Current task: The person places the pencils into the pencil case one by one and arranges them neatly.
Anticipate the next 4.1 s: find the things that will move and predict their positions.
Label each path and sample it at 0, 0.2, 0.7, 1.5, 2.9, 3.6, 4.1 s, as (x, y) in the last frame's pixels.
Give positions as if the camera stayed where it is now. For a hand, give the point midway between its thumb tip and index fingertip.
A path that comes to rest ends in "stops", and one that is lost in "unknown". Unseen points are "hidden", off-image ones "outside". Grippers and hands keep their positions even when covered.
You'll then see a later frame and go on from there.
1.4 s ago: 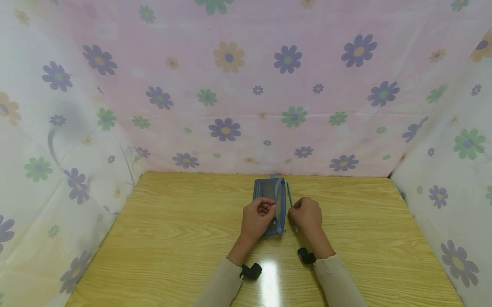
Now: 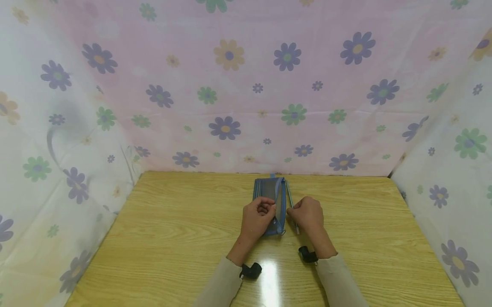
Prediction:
green pencil: (292, 207) (292, 207) (292, 206) (287, 204) (279, 205) hidden hidden
right hand: (287, 214) (286, 213) (286, 212) (282, 206) (277, 205) (281, 202) (287, 202)

